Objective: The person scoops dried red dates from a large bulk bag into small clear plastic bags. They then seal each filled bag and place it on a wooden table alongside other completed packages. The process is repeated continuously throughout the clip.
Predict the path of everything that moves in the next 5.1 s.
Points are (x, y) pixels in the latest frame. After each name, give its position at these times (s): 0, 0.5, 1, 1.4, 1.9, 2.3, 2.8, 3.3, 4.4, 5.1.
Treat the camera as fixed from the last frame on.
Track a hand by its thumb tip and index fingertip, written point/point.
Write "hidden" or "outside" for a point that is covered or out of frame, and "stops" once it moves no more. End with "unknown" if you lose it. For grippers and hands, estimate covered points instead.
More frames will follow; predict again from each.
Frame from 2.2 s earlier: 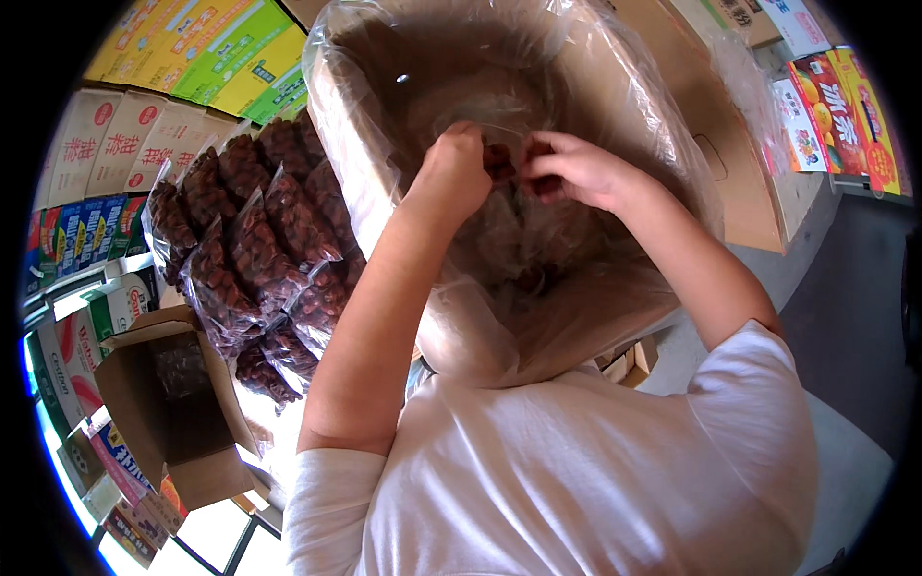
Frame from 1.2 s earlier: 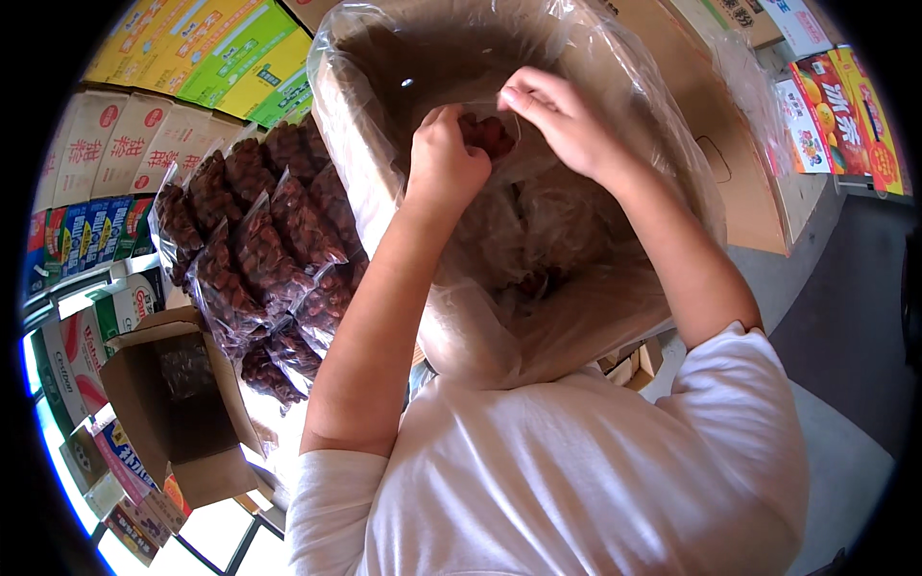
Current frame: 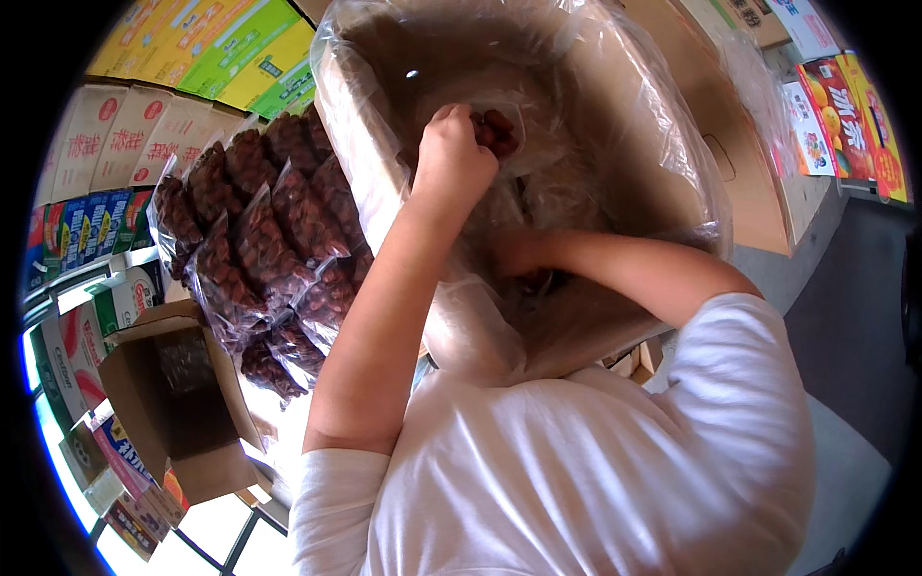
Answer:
handful of red dates: (534, 278) (531, 134) hidden hidden hidden hidden hidden hidden hidden hidden
left hand: (475, 144)/(473, 111) (483, 153)/(485, 118) (480, 150)/(483, 127) (480, 150)/(482, 131) (483, 147)/(485, 132) (480, 150)/(484, 137) (483, 150)/(484, 132) (497, 152)/(486, 134) stops
right hand: (503, 272)/(501, 266) (522, 135)/(528, 121) (559, 219)/(553, 215) (524, 285)/(522, 276) (539, 277)/(540, 273) (540, 283)/(545, 275) (546, 282)/(561, 266) (525, 141)/(512, 113) (562, 261)/(573, 250) (550, 288)/(543, 259)

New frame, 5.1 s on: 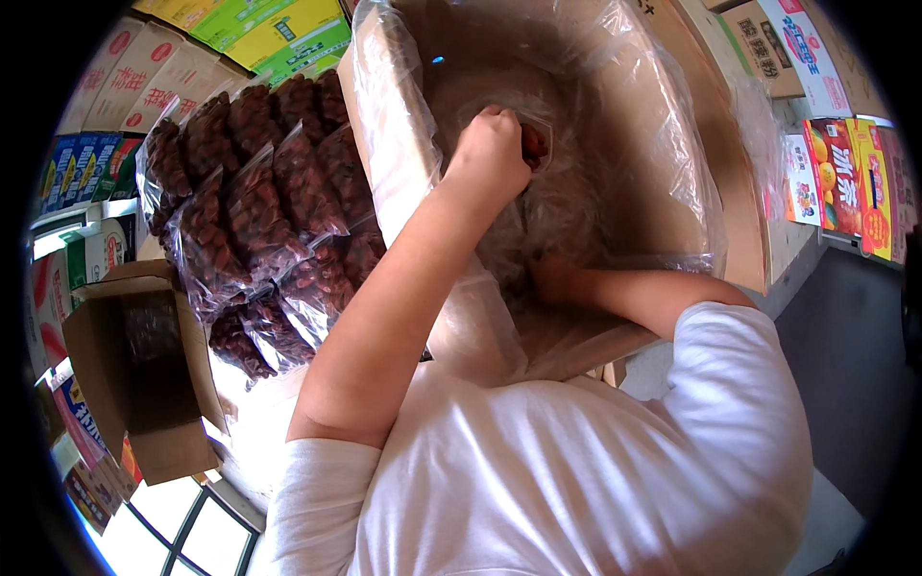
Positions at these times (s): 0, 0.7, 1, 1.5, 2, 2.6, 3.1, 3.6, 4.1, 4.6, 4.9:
clear zip bag of red dates: (530, 144) (533, 145) (531, 147) (531, 140) (561, 104) (237, 519) (253, 442) (330, 432) (331, 388) (326, 392) (320, 392)
handful of red dates: hidden (530, 275) (559, 251) (599, 165) (661, 188) (696, 262) (548, 347) (494, 435) (349, 430) (299, 405) (298, 400)
left hand: (517, 154)/(518, 140) (521, 157)/(521, 144) (518, 158)/(516, 139) (508, 145)/(517, 111) (519, 112)/(543, 60) (167, 507)/(138, 406) (225, 461)/(239, 429) (302, 443)/(308, 415) (307, 403)/(302, 371) (308, 400)/(297, 371) (306, 398)/(292, 370)
right hand: (535, 295)/(530, 266) (535, 290)/(534, 281) (547, 255)/(542, 255) (608, 139)/(595, 145) (672, 158)/(660, 166) (720, 249)/(707, 241) (561, 339)/(575, 331) (501, 450)/(509, 441) (333, 431)/(328, 429) (286, 406)/(286, 406) (296, 402)/(288, 401)

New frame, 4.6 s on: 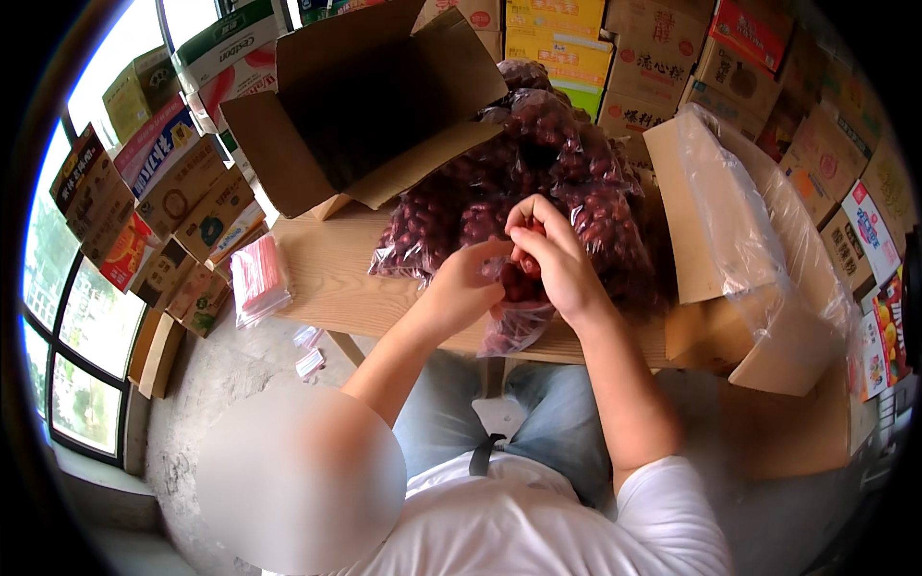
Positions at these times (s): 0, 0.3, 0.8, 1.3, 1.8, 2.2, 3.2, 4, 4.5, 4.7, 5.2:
clear zip bag of red dates: (519, 304) (508, 302) (517, 298) (515, 299) (510, 303) (490, 292) (467, 298) stops
sealed clear bag of red dates: (612, 245) (612, 245) (612, 245) (612, 245) (612, 245) (612, 245) (600, 230) (629, 282) (617, 312) (612, 313) (607, 315)
left hand: (496, 290)/(515, 254) (494, 288)/(508, 252) (488, 294)/(508, 250) (482, 295)/(499, 251) (500, 306)/(467, 235) (517, 334)/(479, 255) (494, 332)/(458, 266) (491, 326)/(459, 267) unknown
right hand: (515, 232)/(512, 235) (511, 255)/(505, 244) (563, 263)/(569, 242) (504, 349)/(531, 262) (487, 342)/(522, 275) (470, 328)/(509, 273) (574, 233)/(624, 192) (597, 292)/(676, 287) (581, 313)/(656, 297) stops

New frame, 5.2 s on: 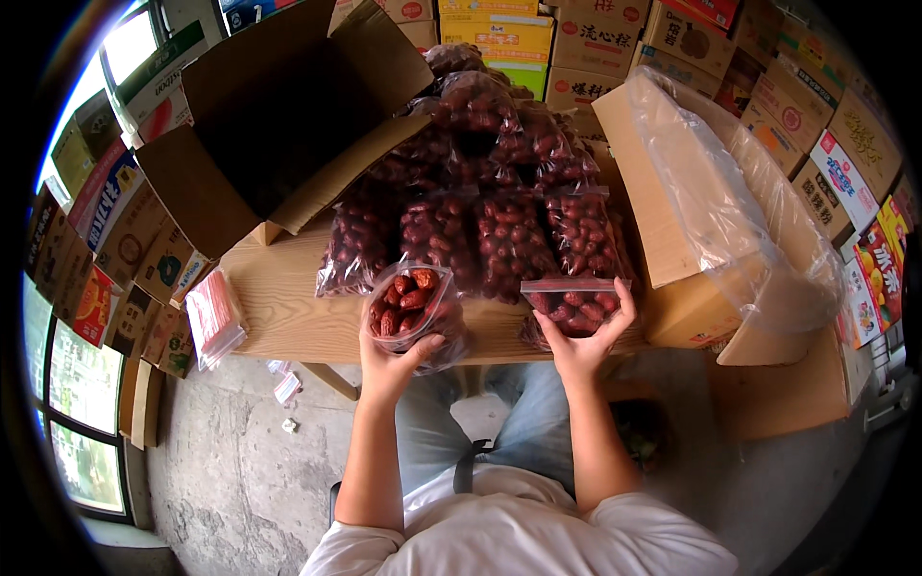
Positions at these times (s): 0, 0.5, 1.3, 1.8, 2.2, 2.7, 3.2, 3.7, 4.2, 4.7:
sealed clear bag of red dates: (572, 310) (569, 315) (555, 310) (554, 313) (552, 317) (556, 259) (471, 218) (480, 224) stops
right hand: (536, 314)/(618, 279) (575, 298)/(634, 262) (558, 305)/(591, 262) (541, 332)/(567, 293) (527, 355)/(566, 299) (542, 311)/(591, 242) (478, 219)/(520, 198) (559, 234)/(590, 198) (564, 237)/(595, 207) (550, 221)/(556, 182)

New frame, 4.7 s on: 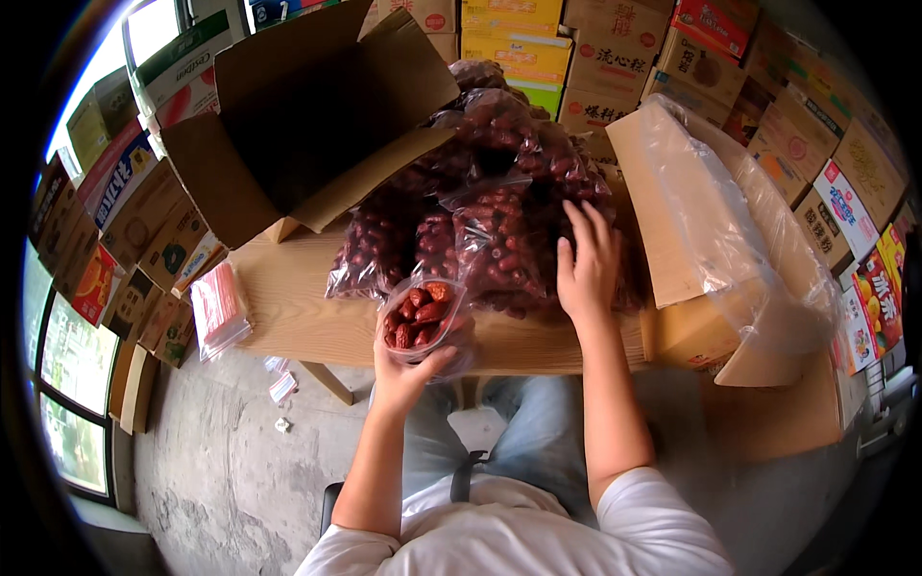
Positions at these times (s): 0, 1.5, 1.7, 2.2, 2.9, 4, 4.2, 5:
sealed clear bag of red dates: (497, 238) (598, 247) stops
right hand: (561, 239)/(570, 202) (607, 234)/(638, 212) (597, 234)/(633, 209) (530, 296)/(505, 231) (528, 300)/(515, 237) (447, 281)/(441, 239) (416, 282)/(397, 220) (400, 277)/(374, 218)

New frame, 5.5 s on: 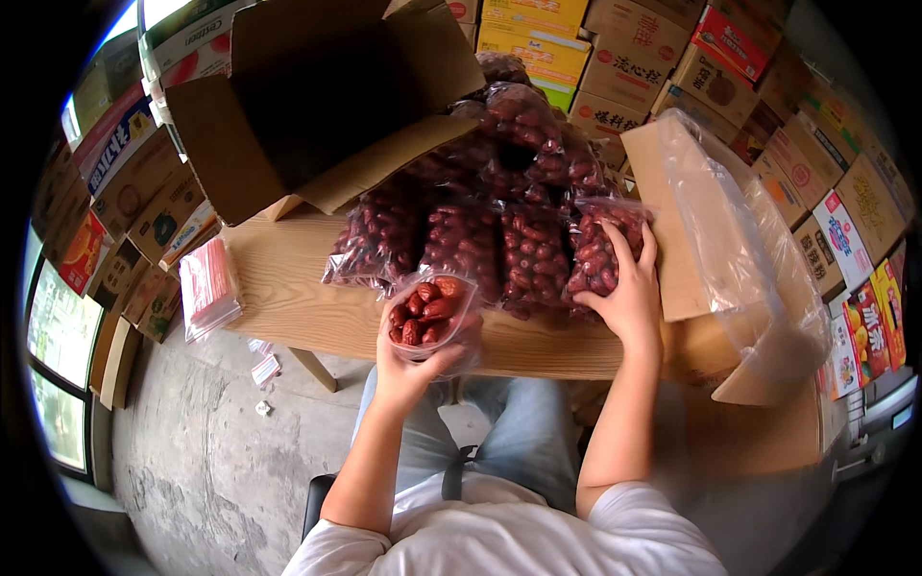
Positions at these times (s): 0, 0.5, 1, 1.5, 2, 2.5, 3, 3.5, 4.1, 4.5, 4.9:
clear zip bag of red dates: (432, 318) (429, 316) (429, 319) (430, 320) (504, 309) (504, 312) (502, 316) (497, 318) stops
sealed clear bag of red dates: (604, 252) (574, 239) (580, 243) (587, 246) stops
left hand: (461, 351)/(422, 291) (457, 350)/(420, 291) (458, 350)/(419, 291) (458, 349)/(422, 290) (521, 351)/(498, 278) (481, 334)/(472, 258) (476, 308)/(483, 265) (451, 304)/(454, 293) (453, 297)/(450, 293) (465, 314)/(470, 295) (473, 321)/(484, 290)
right hand: (585, 295)/(611, 226) (567, 275)/(590, 226) (569, 272)/(610, 232) (473, 356)/(511, 296) (480, 365)/(515, 289) (480, 353)/(524, 284) (546, 300)/(551, 282) (550, 289)/(554, 284) (560, 292)/(565, 287) (548, 302)/(552, 289) (525, 333)/(525, 292)

